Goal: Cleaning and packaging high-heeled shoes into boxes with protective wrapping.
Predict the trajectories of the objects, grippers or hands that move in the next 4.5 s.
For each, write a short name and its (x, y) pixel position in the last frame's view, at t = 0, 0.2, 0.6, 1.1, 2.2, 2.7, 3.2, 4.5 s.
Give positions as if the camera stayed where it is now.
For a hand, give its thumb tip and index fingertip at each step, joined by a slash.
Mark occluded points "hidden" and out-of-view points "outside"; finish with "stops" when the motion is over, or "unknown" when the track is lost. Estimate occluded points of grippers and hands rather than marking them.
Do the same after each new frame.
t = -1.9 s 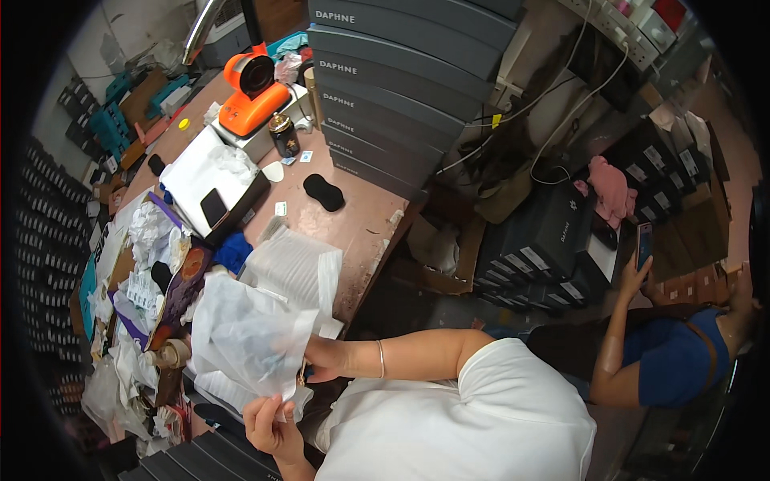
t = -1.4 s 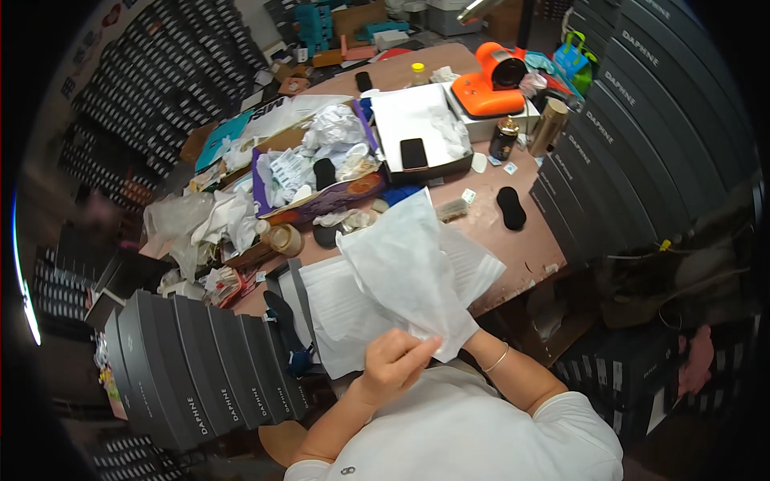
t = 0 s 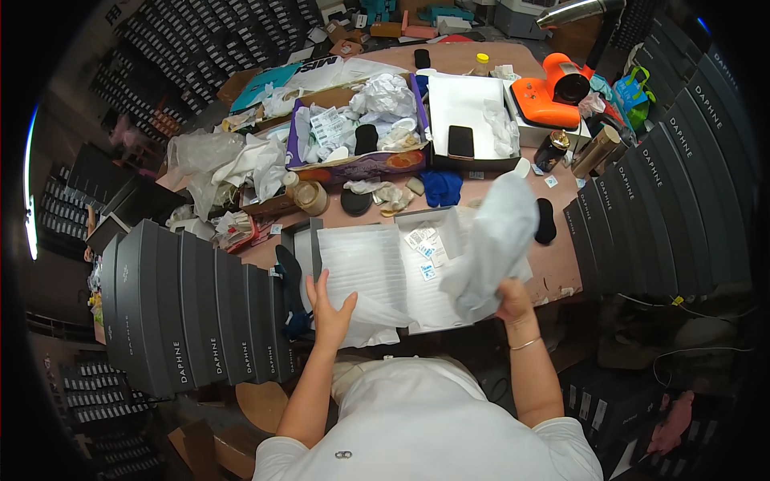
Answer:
teal high-heeled sandal: (498, 240) (421, 268) hidden hidden hidden hidden hidden hidden
white shoe dust bag: (493, 247) (421, 270) hidden hidden hidden hidden hidden hidden
teal high-heeled sandal: (292, 292) (292, 292) (292, 292) (292, 292) (292, 292) (289, 304) (363, 319) (422, 281)
white shoe dust bag: hidden hidden (353, 281) (353, 281) (350, 377) (331, 376) (373, 361) (361, 240)
white ribbed foam sheet: (362, 279) (366, 277) (429, 256) (448, 267) (458, 262) stops
left hand: (350, 293)/(332, 274) (349, 302)/(348, 291) (436, 277)/(432, 255) (382, 278)/(381, 262) (317, 407)/(318, 400) (310, 369)/(313, 357) (375, 328)/(385, 313) (367, 267)/(367, 257)
right hand: (494, 278)/(480, 259) (427, 300)/(428, 285) (424, 294)/(426, 278) (423, 286)/(427, 271) (306, 326)/(307, 319) (317, 339)/(306, 311) (421, 377)/(399, 311) (443, 272)/(421, 277)

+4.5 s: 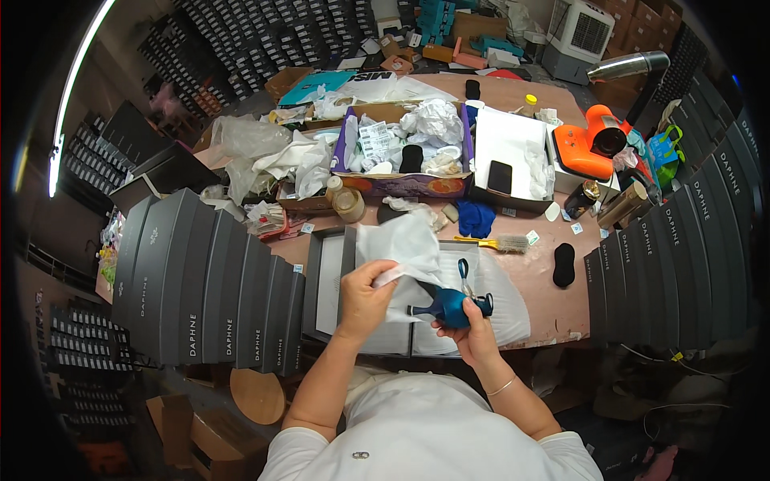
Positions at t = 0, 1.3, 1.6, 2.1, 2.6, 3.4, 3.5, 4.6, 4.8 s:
teal high-heeled sandal: (448, 303) (434, 326) (438, 307) (450, 293) hidden hidden hidden hidden hidden
white shoe dust bag: (401, 255) (454, 303) (431, 304) (447, 303) (442, 295) (427, 278) (427, 278) (427, 278) hidden
gray DAPHNE shoebox lid: (330, 283) (330, 283) (330, 283) (330, 283) (331, 283) (468, 292) (474, 296) (483, 302) (450, 297)
left hand: (400, 281)/(401, 272) (424, 314)/(430, 308) (395, 345)/(406, 334) (433, 272)/(429, 256) (360, 311)/(340, 289) (416, 321)/(422, 309) (428, 325)/(426, 310) (454, 334)/(438, 306) (433, 313)/(412, 294)
right hand: (469, 298)/(446, 299) (485, 281)/(478, 266) (395, 386)/(378, 374) (436, 348)/(452, 302) (451, 306)/(453, 289) (500, 296)/(487, 290) (500, 299)/(492, 293) (498, 312)/(497, 313) (469, 310)/(472, 307)

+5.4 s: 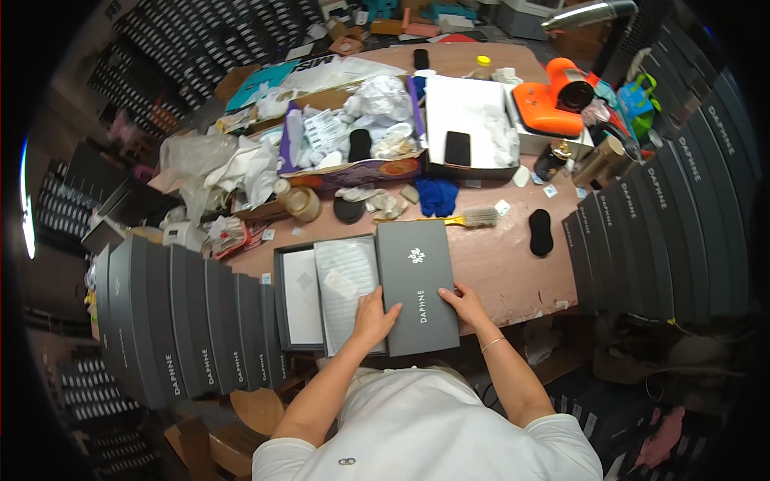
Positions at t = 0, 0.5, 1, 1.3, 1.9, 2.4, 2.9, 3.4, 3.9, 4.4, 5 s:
gray shoebox base: (416, 293) (418, 292) (447, 295) (465, 297) (461, 299) (490, 282) stops
gray DAPHNE shoebox lid: (417, 287) (422, 286) (452, 292) (470, 293) (464, 295) (497, 280) stops
gray shoebox base: (350, 296) (350, 296) (350, 296) (350, 296) (350, 296) (350, 296) (350, 296) (373, 285) (378, 284) (372, 293) (370, 293)
white ribbed foam sheet: (348, 292) (348, 292) (348, 292) (348, 292) (348, 292) (348, 292) (348, 292) (369, 291) (368, 288) (335, 311) (343, 304)
black oval shoe sponge: (540, 232) (540, 232) (540, 232) (540, 232) (540, 232) (536, 224) (519, 182) stops
left hand: (399, 306)/(380, 285) (397, 308)/(377, 287) (426, 302)/(419, 292) (435, 304)/(437, 305) (326, 341)/(323, 333) (433, 345)/(425, 322) (471, 320)/(473, 309) (370, 333)/(363, 323) (390, 320)/(384, 315) (379, 300)/(361, 285) (378, 295)/(369, 278)
right hand: (440, 291)/(443, 285) (442, 293)/(442, 289) (467, 289)/(469, 286) (480, 288)/(482, 283) (479, 281)/(487, 271) (533, 237)/(551, 218) (434, 242)/(433, 216) (400, 273)/(402, 267) (401, 245)/(406, 241) (377, 288)/(376, 281) (402, 295)/(395, 276)

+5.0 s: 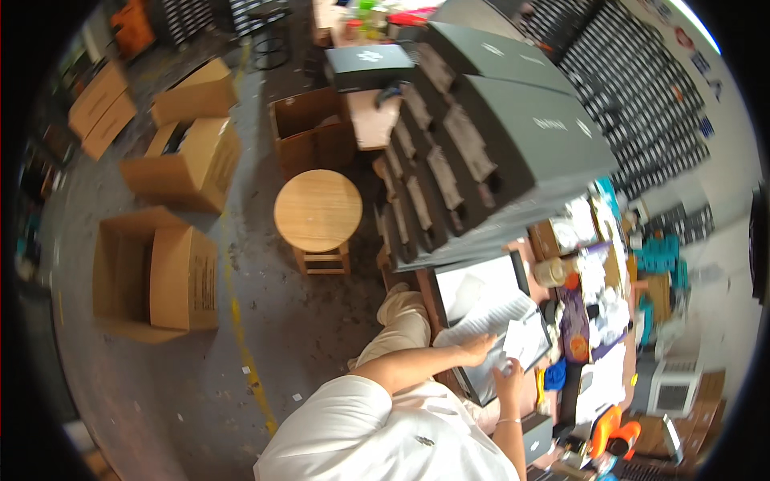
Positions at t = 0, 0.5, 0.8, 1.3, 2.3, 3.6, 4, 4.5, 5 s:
white ribbed foam sheet: (484, 325) (514, 352) stops
white paper label cards: (519, 339) (513, 331) (510, 339) (491, 338) hidden hidden hidden hidden (494, 362)
teal high-heeled sandal: hidden hidden hidden (512, 361) (522, 344) (520, 323) (518, 310) (528, 338) (520, 359)
white shoe dust bag: (502, 363) (502, 363) (508, 346) (512, 359) (478, 343) (491, 278) stops
white tissue paper wad: hidden hidden hidden hidden hidden (563, 328) (566, 329) (534, 359) (519, 356)
left hand: (483, 347)/(493, 335) (498, 351)/(516, 350) (494, 353)/(509, 348) (497, 338)/(506, 324) (494, 315)/(494, 311) (526, 313)/(525, 314) (524, 308)/(521, 302) (528, 340)/(527, 329) (524, 355)/(522, 347)
right hand: (492, 371)/(506, 362) (497, 377)/(509, 370) (474, 367)/(479, 367) (511, 377)/(502, 370) (518, 367)/(533, 353) (543, 336)/(542, 335) (555, 334)/(567, 330) (511, 375)/(524, 355) (496, 383)/(500, 378)

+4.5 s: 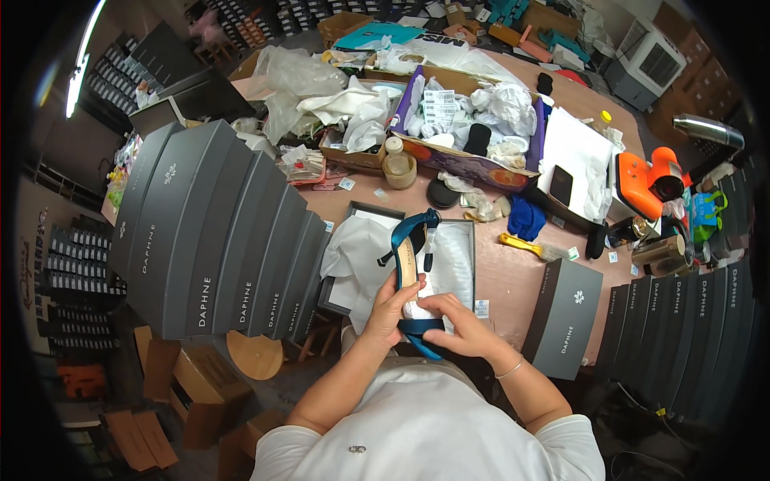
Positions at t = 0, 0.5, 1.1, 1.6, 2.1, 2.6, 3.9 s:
teal high-heeled sandal: (413, 283) (430, 310) (417, 314) (401, 314) (387, 310) (384, 315) (391, 313)
white tissue paper wad: (420, 311) (404, 324) (387, 338) (362, 350) (358, 341) (343, 350) hidden
left hand: (417, 283)/(415, 265) (428, 299)/(429, 285) (403, 300)/(432, 302) (392, 308)/(431, 308) (391, 298)/(423, 297) (383, 309)/(394, 326) (369, 283)/(399, 302)
right hand: (425, 338)/(422, 304) (415, 362)/(425, 344) (425, 360)/(426, 340) (423, 370)/(424, 355) (438, 364)/(438, 353) (424, 367)/(425, 356) (482, 307)/(489, 290)

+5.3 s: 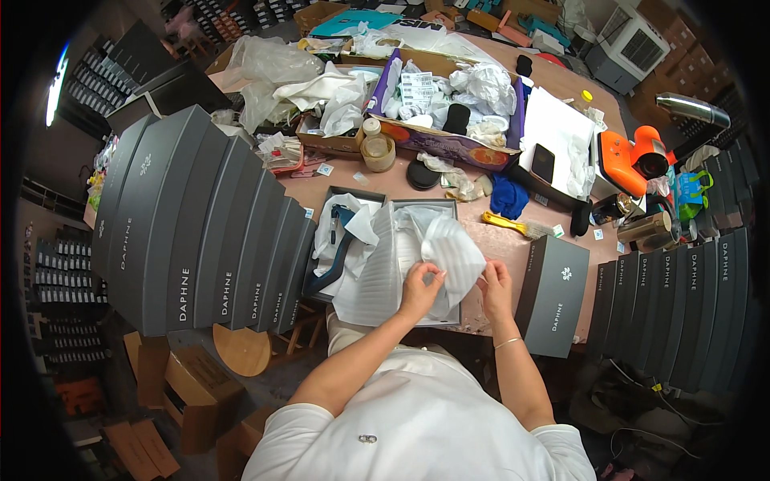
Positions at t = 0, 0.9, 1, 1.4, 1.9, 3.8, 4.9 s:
white ribbed foam sheet: (452, 259) (493, 256) stops
teal high-heeled sandal: hidden (430, 276) (428, 284) (414, 288) (410, 331) (470, 268) (410, 293)
white shoe dust bag: (415, 234) (429, 253) (422, 260) (386, 242) (399, 256) stops
left hand: (447, 277)/(437, 265) (423, 268)/(439, 268) (426, 273)/(440, 272) (405, 275)/(409, 266) (404, 283)/(412, 281) (440, 254)/(453, 246) (400, 278)/(426, 275)
right hand: (490, 263)/(484, 265) (439, 232)/(438, 229) (452, 228)/(453, 225) (427, 331)/(426, 285) (421, 302)/(427, 296) (517, 301)/(466, 275) (406, 353)/(410, 325)

